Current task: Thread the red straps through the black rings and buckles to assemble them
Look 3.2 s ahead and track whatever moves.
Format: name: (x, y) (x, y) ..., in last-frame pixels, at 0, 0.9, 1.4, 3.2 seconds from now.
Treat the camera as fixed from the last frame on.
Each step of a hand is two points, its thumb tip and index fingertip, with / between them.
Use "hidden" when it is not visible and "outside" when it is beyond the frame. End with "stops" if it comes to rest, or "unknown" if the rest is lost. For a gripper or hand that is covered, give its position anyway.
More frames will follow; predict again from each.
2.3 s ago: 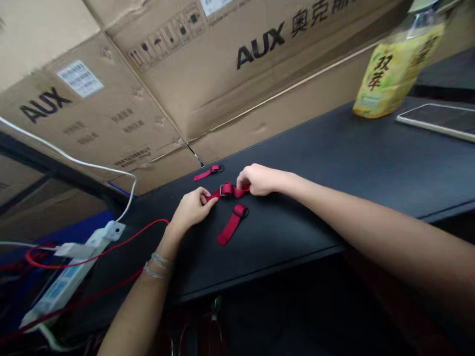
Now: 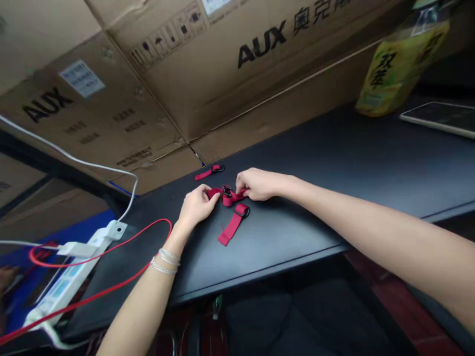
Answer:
red strap with black ring and buckle: (238, 196) (236, 197) (235, 198) (247, 175)
left hand: (218, 194)/(213, 195) (214, 190)/(209, 200) (207, 187)/(203, 195) (198, 190)/(199, 200)
right hand: (249, 194)/(237, 196) (247, 193)/(237, 198) (247, 195)/(237, 199) (256, 167)/(250, 166)

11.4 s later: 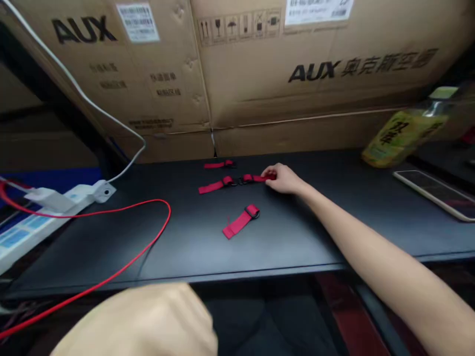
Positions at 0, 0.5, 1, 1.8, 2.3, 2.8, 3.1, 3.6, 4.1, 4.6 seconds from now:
red strap with black ring and buckle: (257, 178) (258, 176) (258, 175) (254, 171) (251, 170) (253, 169) stops
right hand: (268, 182)/(261, 178) (266, 181)/(261, 176) (261, 181)/(257, 172) (254, 178)/(254, 173) (254, 177)/(252, 172) (255, 174)/(253, 171) stops

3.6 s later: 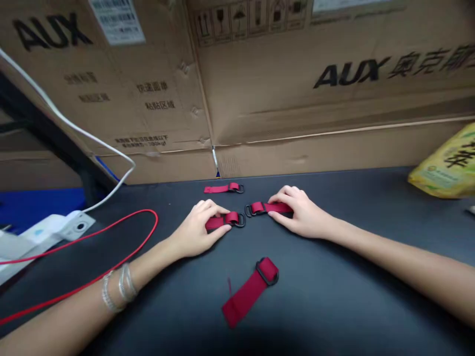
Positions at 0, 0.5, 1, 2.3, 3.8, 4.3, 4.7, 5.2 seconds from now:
red strap with black ring and buckle: (221, 221) (221, 220) (221, 219) (212, 223) (214, 226) (211, 225) (213, 225) (215, 225)
left hand: (229, 226)/(231, 216) (229, 225)/(231, 216) (229, 225)/(230, 216) (221, 230)/(220, 220) (220, 233)/(219, 222) (223, 231)/(220, 221) (222, 232)/(220, 221) (223, 233)/(224, 221)

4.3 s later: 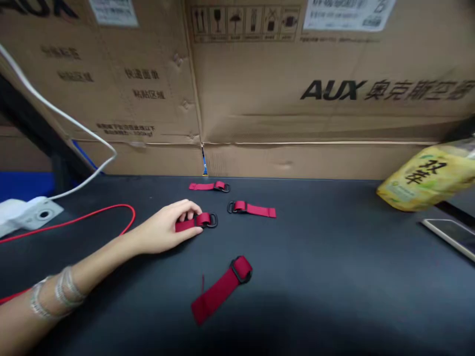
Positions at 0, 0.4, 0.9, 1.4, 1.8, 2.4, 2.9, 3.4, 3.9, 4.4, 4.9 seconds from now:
red strap with black ring and buckle: (193, 222) (193, 223) (195, 223) (196, 223) (191, 218) (194, 229) (193, 228) (192, 230) (203, 235) stops
red strap with black ring and buckle: (252, 209) (252, 209) (250, 208) (247, 217) (247, 214) (244, 222) (243, 222) (243, 223) (232, 220) stops
left hand: (203, 228)/(202, 218) (202, 229)/(202, 218) (203, 230)/(206, 219) (203, 228)/(208, 218) (200, 224)/(203, 213) (205, 236)/(206, 224) (204, 240)/(212, 218) (184, 229)/(181, 226) (199, 237)/(195, 233) stops

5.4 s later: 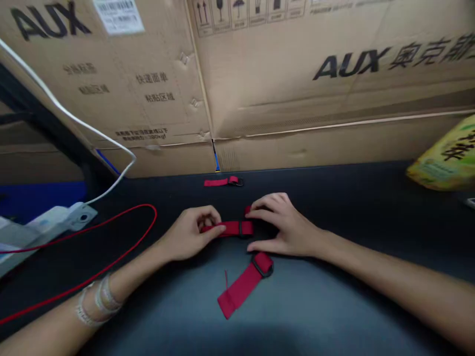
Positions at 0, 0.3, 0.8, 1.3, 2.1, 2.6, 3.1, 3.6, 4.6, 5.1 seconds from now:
red strap with black ring and buckle: (229, 228) (234, 230) (233, 232) (231, 237) (228, 233) (216, 220) (219, 220) (219, 226) (229, 234) (230, 236)
red strap with black ring and buckle: (250, 211) (250, 211) (250, 211) (250, 211) (250, 211) (261, 215) (258, 219) (260, 219) (256, 232) (263, 231)
left hand: (228, 227)/(220, 230) (233, 228)/(225, 231) (228, 229)/(219, 233) (226, 237)/(215, 242) (216, 234)/(210, 238) (214, 224)/(221, 213) (223, 231)/(234, 207) (225, 233)/(232, 224) (238, 250)/(238, 229) (237, 247)/(239, 232)
right hand: (250, 253)/(247, 220) (246, 247)/(243, 225) (247, 245)/(245, 229) (249, 246)/(245, 229) (251, 237)/(247, 216) (259, 223)/(254, 213) (257, 229)/(253, 214) (257, 228)/(253, 214) (248, 244)/(245, 231) (248, 242)/(252, 239)

